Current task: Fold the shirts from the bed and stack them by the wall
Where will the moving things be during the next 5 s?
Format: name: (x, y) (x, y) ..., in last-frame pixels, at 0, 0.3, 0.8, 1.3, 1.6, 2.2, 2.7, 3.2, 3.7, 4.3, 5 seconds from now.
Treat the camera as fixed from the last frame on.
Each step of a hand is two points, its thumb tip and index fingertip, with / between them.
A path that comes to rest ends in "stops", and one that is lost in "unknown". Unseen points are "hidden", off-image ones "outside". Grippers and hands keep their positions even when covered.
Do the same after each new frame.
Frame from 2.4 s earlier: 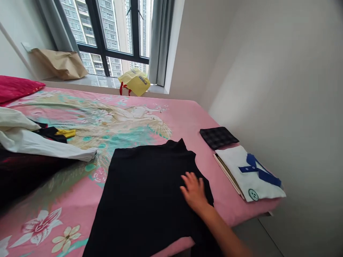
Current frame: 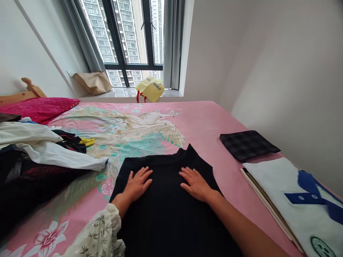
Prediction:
black T-shirt with red heart print: (166, 200) (166, 200) (166, 200) (166, 200) (166, 200) (166, 203) (163, 185) stops
left hand: (149, 179)/(152, 171) (135, 160)/(133, 154) (139, 170)/(138, 162) outside/(142, 227) outside outside (100, 217)/(101, 215) unknown
right hand: (182, 183)/(179, 174) (186, 173)/(188, 163) (187, 172)/(189, 161) (200, 224)/(200, 200) (249, 245)/(244, 219) outside (228, 191)/(223, 193) (237, 226)/(231, 216) (231, 217)/(237, 224) (225, 213)/(231, 217) (211, 192)/(213, 196)

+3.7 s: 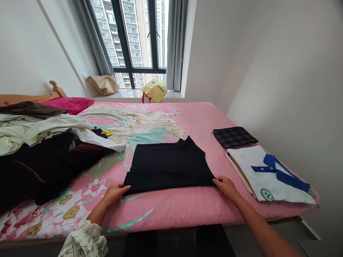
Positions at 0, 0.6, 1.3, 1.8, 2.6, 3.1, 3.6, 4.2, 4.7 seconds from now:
left hand: (133, 185)/(126, 190) (130, 183)/(125, 182) (159, 186)/(165, 178) (185, 189)/(187, 176) (176, 188)/(176, 174) (131, 174)/(135, 170) (131, 172)/(132, 169) (143, 176)/(145, 168) (151, 172)/(151, 162)
right hand: (213, 178)/(216, 183) (209, 176)/(213, 179) (201, 166)/(203, 169) (206, 171)/(208, 171) (216, 183)/(215, 177) (203, 164)/(199, 158) (203, 160)/(202, 155) (205, 172)/(204, 167) (187, 164)/(185, 157)

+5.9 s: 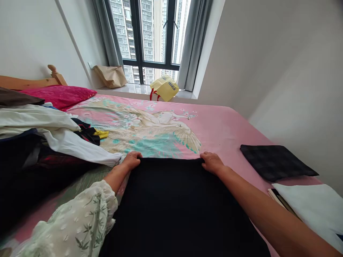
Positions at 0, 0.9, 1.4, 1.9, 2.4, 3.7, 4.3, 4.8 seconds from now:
black T-shirt with red heart print: (174, 203) (181, 218) (178, 220) (179, 215) (175, 214) (182, 219) (180, 215) (176, 213)
left hand: (137, 161)/(144, 158) (128, 217)/(136, 202) (237, 247)/(241, 235) (218, 201)/(213, 192) (209, 198)/(209, 195) (217, 217)/(223, 214) (216, 210)/(217, 208) (235, 232)/(232, 210)
right hand: (205, 164)/(202, 160) (237, 212)/(228, 208) (234, 192)/(228, 188) (241, 196)/(233, 192) (242, 209)/(245, 212) (249, 207)/(243, 210) (233, 188)/(235, 193) (233, 184)/(234, 188)

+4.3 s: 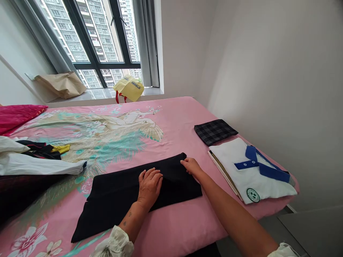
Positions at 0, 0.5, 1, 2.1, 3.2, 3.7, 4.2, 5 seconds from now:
black T-shirt with red heart print: (137, 191) (136, 192) (140, 192) (144, 186) (143, 186) (140, 188) (140, 188) (137, 196)
left hand: (160, 178)/(162, 177) (176, 187)/(175, 175) (176, 192)/(176, 177) (165, 159)/(164, 160) (179, 189)/(182, 188) (176, 189)/(182, 182) (178, 195)/(184, 183) (177, 192)/(179, 185)
right hand: (180, 161)/(183, 164) (180, 158)/(181, 161) (182, 156)/(181, 154) (203, 169)/(200, 168) (203, 168)/(199, 167) (186, 163)/(183, 159) (188, 155)/(184, 152) (203, 193)/(201, 192)

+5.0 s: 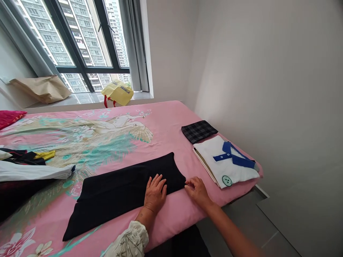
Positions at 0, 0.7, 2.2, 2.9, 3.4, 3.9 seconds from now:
black T-shirt with red heart print: (128, 190) (127, 191) (137, 190) (135, 187) (160, 175) (161, 173)
left hand: (164, 186)/(167, 180) (165, 186)/(166, 179) (88, 198)/(82, 206) (92, 186)/(93, 188) (169, 167)/(163, 159) (172, 161)/(164, 155)
right hand: (186, 184)/(186, 183) (183, 183)/(185, 188) (181, 200)/(182, 189) (199, 189)/(198, 184) stops

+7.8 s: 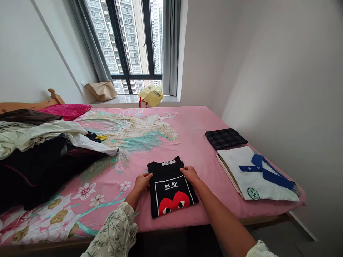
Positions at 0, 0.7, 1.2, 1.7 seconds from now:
left hand: (154, 172)/(152, 176) (157, 199)/(150, 209) (155, 206)/(150, 213) (151, 183)/(151, 186)
right hand: (181, 169)/(182, 172) (190, 188)/(195, 194) (192, 192)/(195, 198) (188, 176)/(190, 183)

